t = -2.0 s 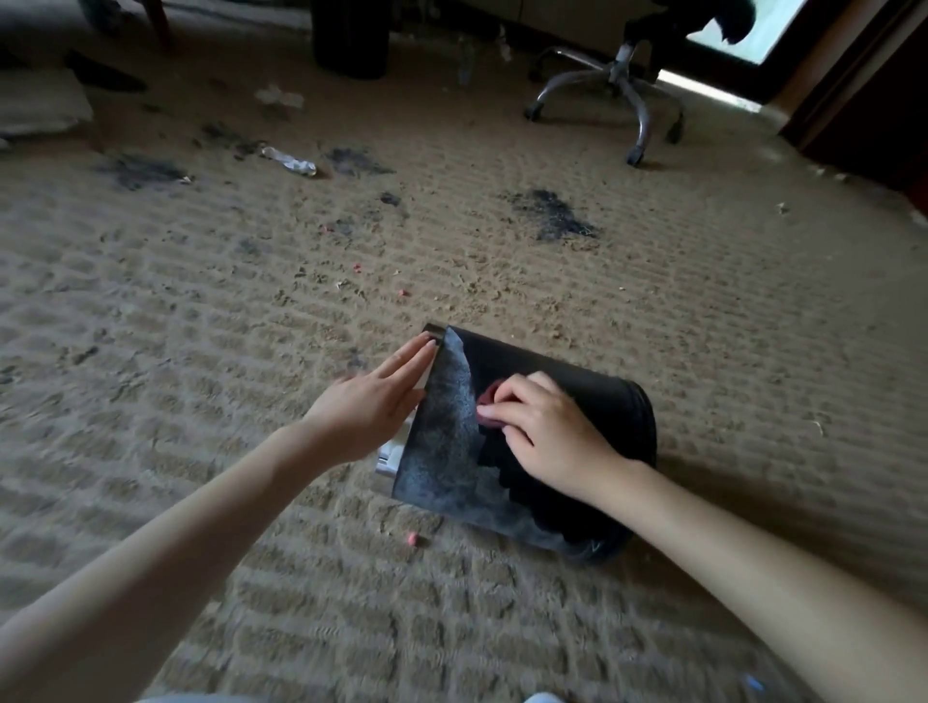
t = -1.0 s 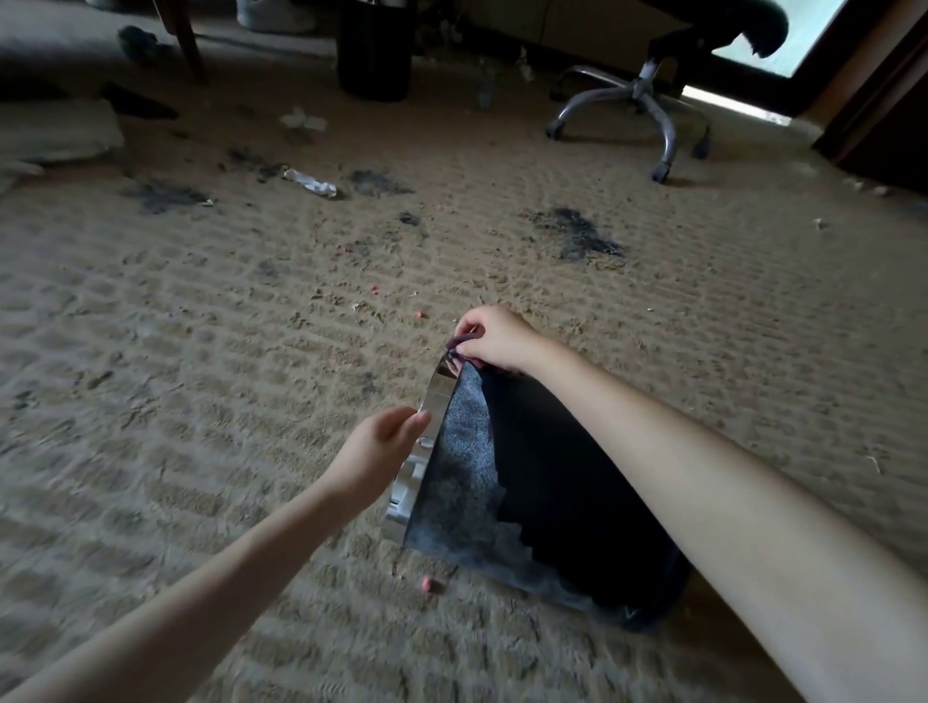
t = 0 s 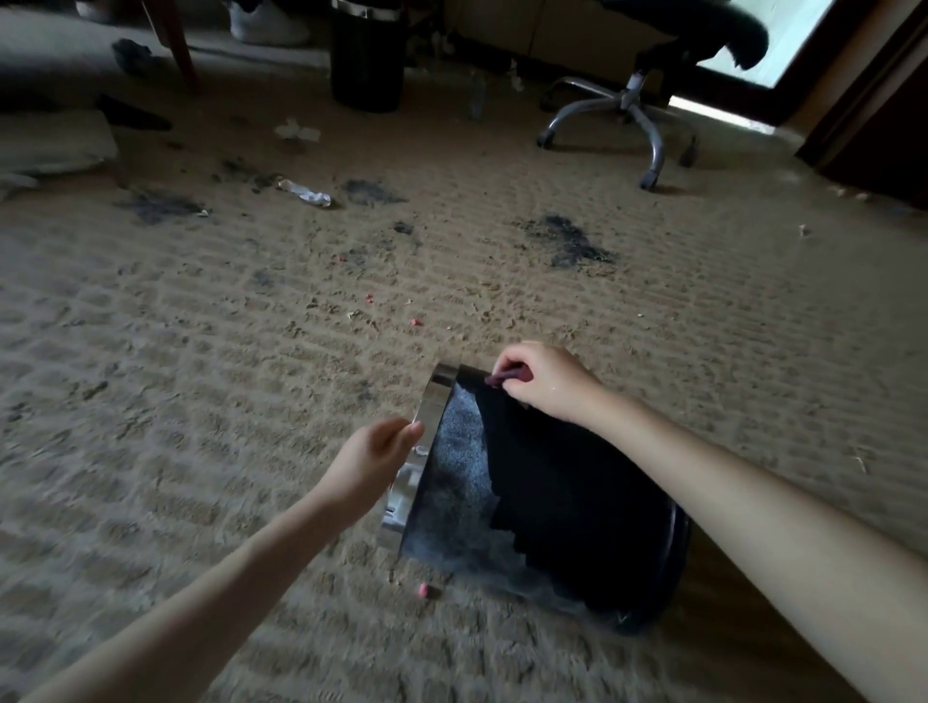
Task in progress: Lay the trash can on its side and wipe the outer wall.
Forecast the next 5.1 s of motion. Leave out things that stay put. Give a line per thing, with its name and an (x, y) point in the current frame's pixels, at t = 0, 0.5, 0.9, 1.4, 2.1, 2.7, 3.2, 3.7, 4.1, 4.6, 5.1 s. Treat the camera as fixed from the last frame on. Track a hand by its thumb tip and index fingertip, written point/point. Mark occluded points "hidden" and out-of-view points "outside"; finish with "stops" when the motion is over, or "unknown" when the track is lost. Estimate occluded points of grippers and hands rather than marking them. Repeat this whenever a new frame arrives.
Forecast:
maroon cleaning cloth: (510, 377) (475, 378) (469, 358) (505, 384) (451, 387) (434, 401) (483, 394) (528, 417) (463, 421) (471, 410) (466, 401)
left hand: (421, 425)/(408, 457) (421, 425)/(402, 454) (420, 421)/(405, 445) (424, 426)/(404, 449) (421, 420)/(414, 443) (424, 414)/(417, 440) (424, 413)/(416, 444) (420, 419)/(412, 454) (425, 413)/(432, 439) (427, 395)/(434, 421) (426, 403)/(439, 425)
right hand: (508, 380)/(493, 378) (476, 380)/(463, 380) (468, 365)/(448, 361) (507, 388)/(488, 383) (459, 384)/(436, 383) (439, 393)/(426, 393) (484, 390)/(467, 387) (531, 417)/(511, 419) (468, 421)/(455, 423) (480, 411)/(469, 412) (485, 400)/(466, 401)

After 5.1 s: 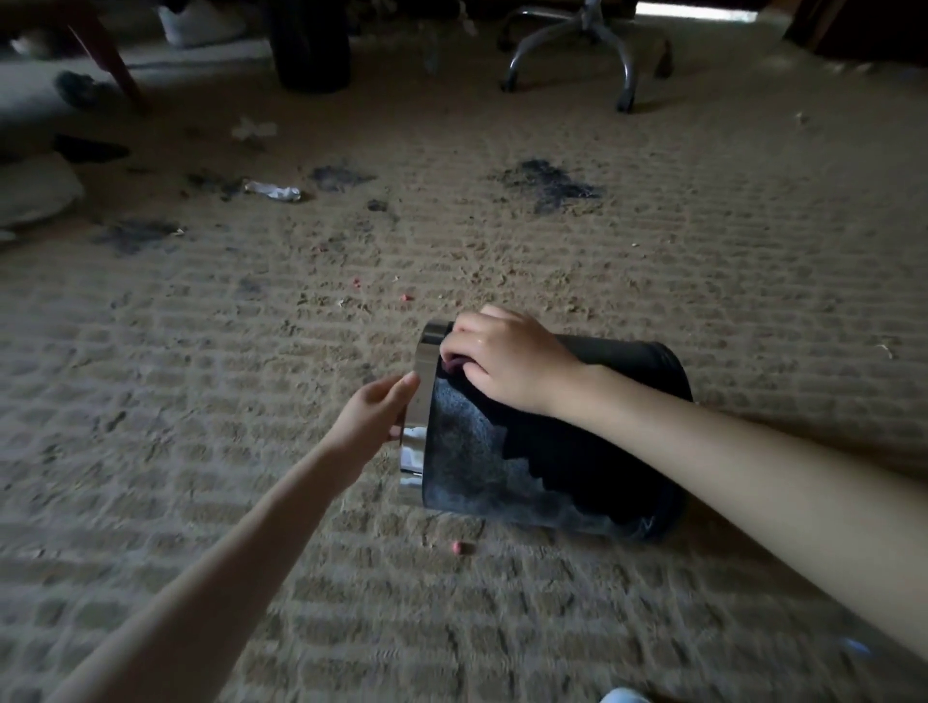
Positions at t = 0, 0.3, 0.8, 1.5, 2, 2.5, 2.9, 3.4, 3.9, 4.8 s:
maroon cleaning cloth: (455, 364) (488, 412) (451, 386) (681, 418) (731, 424) (691, 323) (571, 281) (504, 310) (442, 376) (429, 366)
left hand: (417, 373)/(435, 392) (415, 371)/(433, 387) (418, 368)/(427, 395) (422, 407)/(414, 433) (431, 405)/(450, 422) (430, 386)/(438, 417) (429, 388)/(431, 421) (429, 388)/(449, 398) (432, 402)/(441, 430) (430, 387)/(451, 401)
right hand: (474, 359)/(455, 364) (508, 417)/(489, 423) (477, 392)/(456, 390) (687, 368)/(677, 366) (787, 353)/(753, 371) (687, 274)/(734, 304) (529, 242)/(574, 213) (507, 315)/(493, 305) (469, 369)/(441, 372) (458, 358)/(432, 360)

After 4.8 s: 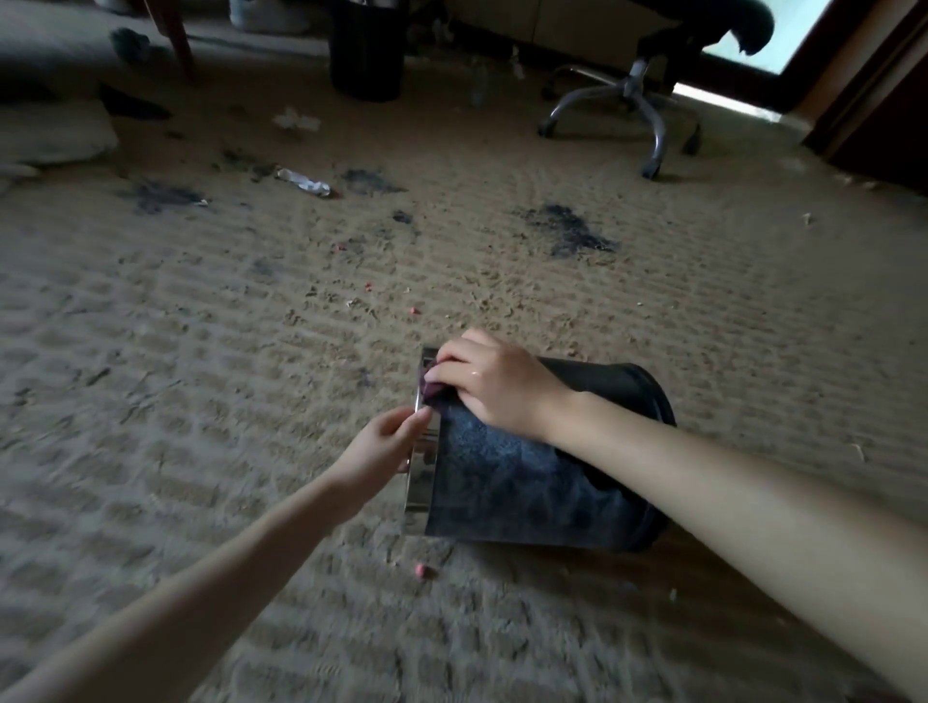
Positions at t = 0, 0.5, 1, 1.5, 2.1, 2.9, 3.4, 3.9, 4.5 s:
black trash can with chrome rim: (536, 452) (538, 451) (536, 450) (537, 451) (538, 451) (536, 453) (553, 457) (535, 445) (534, 434)
maroon cleaning cloth: (434, 383) (466, 379) (546, 399) (558, 417) (566, 425) (653, 443) (584, 366) (700, 474) (688, 448)
left hand: (431, 404)/(448, 421) (434, 410)/(429, 437) (432, 409)/(436, 429) (427, 410)/(446, 424) (427, 408)/(446, 424) (429, 414)/(446, 437) (449, 432)/(459, 448) (428, 457)/(431, 476) (433, 414)/(448, 427)
right hand: (463, 381)/(437, 377) (498, 382)/(469, 379) (576, 407)/(544, 401) (585, 430)/(560, 424) (586, 442)/(561, 435) (672, 470)/(649, 455) (611, 368)/(571, 364) (702, 443)/(685, 420) (701, 423)/(691, 406)

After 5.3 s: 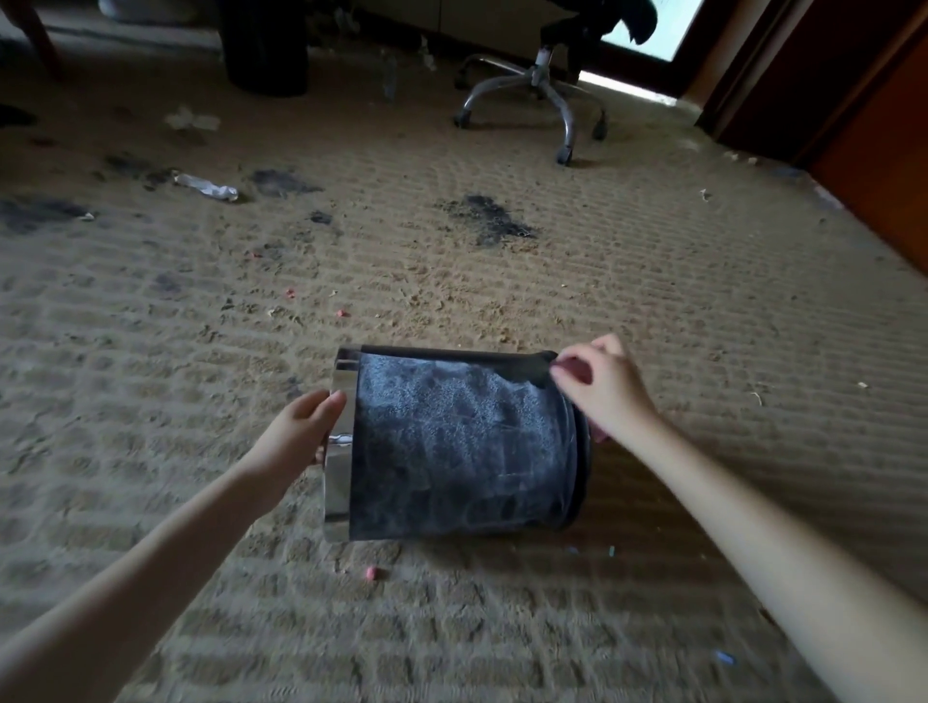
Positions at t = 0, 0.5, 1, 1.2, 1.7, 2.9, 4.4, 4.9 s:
maroon cleaning cloth: (574, 375) (567, 408) (554, 365) (558, 392) (543, 364) (538, 356) (496, 381) (473, 358)
left hand: (343, 390)/(348, 417) (343, 392)/(337, 423) (344, 393)/(340, 423) (345, 392)/(339, 421) (357, 386)/(357, 350) (345, 392)/(350, 351) stops
right hand: (560, 363)/(559, 358) (570, 433)/(557, 408) (565, 361)/(542, 355) (570, 399)/(552, 390) (559, 363)/(535, 357) (540, 341)/(513, 346) (512, 378)/(481, 377) (484, 355)/(458, 360)

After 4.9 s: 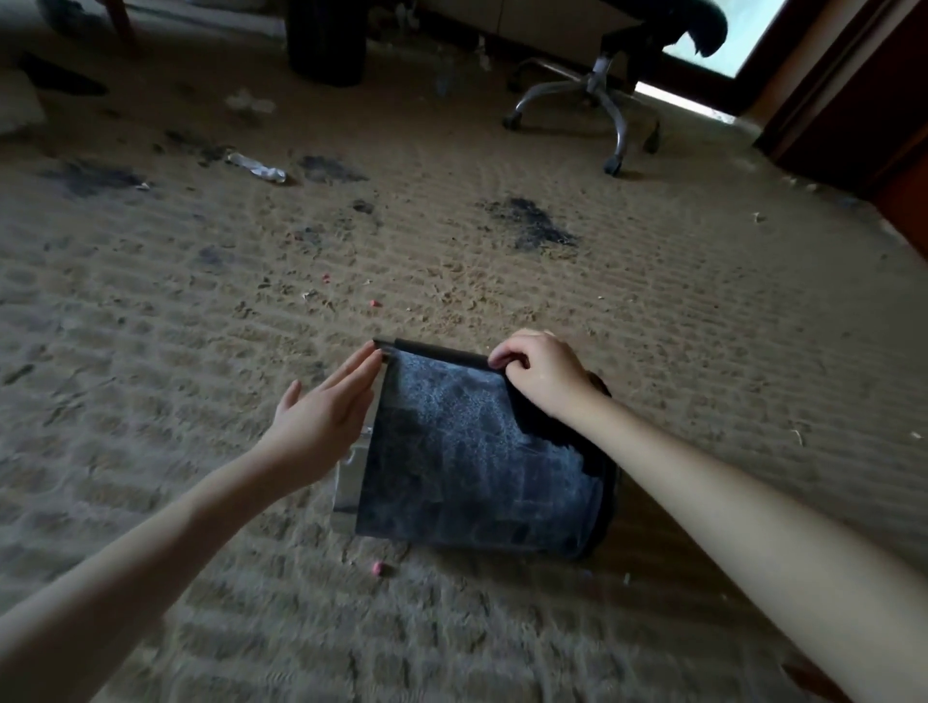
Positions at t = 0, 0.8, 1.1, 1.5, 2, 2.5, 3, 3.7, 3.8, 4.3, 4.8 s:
black trash can with chrome rim: (474, 451) (474, 454) (473, 457) (475, 457) (471, 458) (475, 459) stops
maroon cleaning cloth: (506, 362) (502, 379) (526, 428) (498, 381) (544, 424) (508, 416) (464, 378) (447, 362) (403, 358) (416, 358) (477, 387)
left hand: (369, 392)/(381, 349) (371, 396)/(384, 351) (372, 397)/(386, 353) (371, 399)/(385, 352) (376, 399)/(385, 354) (377, 397)/(386, 353) (374, 403)/(383, 357) (371, 414)/(382, 360) stops
right hand: (517, 361)/(490, 363) (516, 381)/(491, 381) (545, 429)/(522, 434) (503, 363)/(470, 362) (547, 397)/(510, 404) (531, 421)/(499, 424) (467, 352)/(433, 359) (451, 335)/(415, 338) (417, 345)/(380, 350) (434, 351)/(397, 353) (483, 360)/(445, 367)

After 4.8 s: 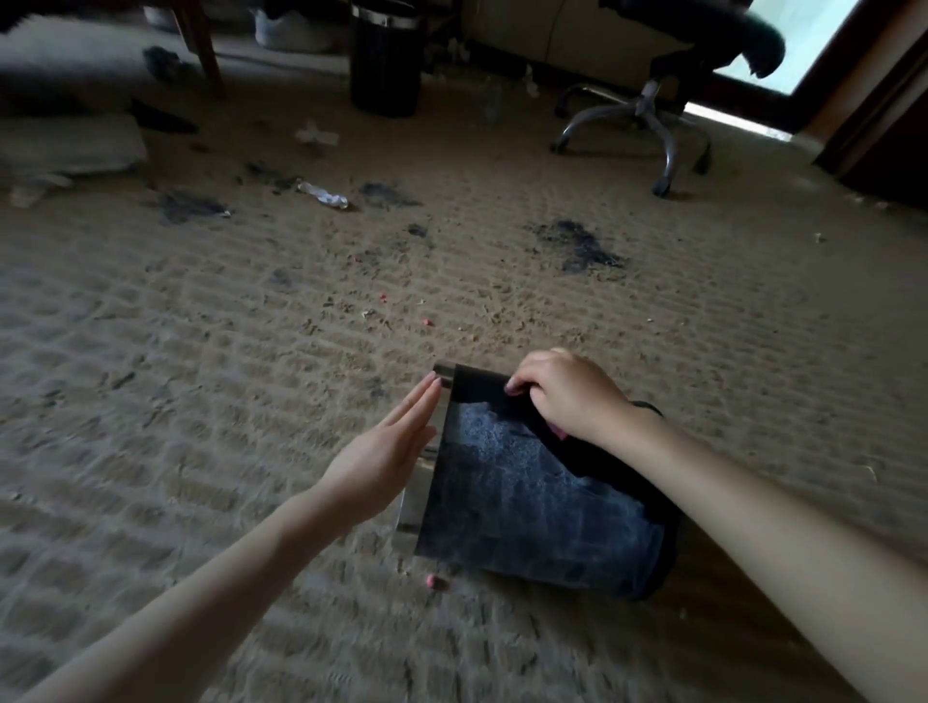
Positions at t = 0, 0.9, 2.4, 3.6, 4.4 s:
maroon cleaning cloth: (534, 406) (472, 411) (565, 425) (684, 459) (667, 426)
left hand: (435, 425)/(444, 374) (433, 420)/(439, 369) (420, 439)/(425, 416) (429, 432)/(446, 432) (436, 418)/(413, 448)
right hand: (540, 380)/(503, 386) (496, 417)/(470, 418) (593, 432)/(558, 427) (675, 453)/(663, 438) (657, 421)/(652, 403)

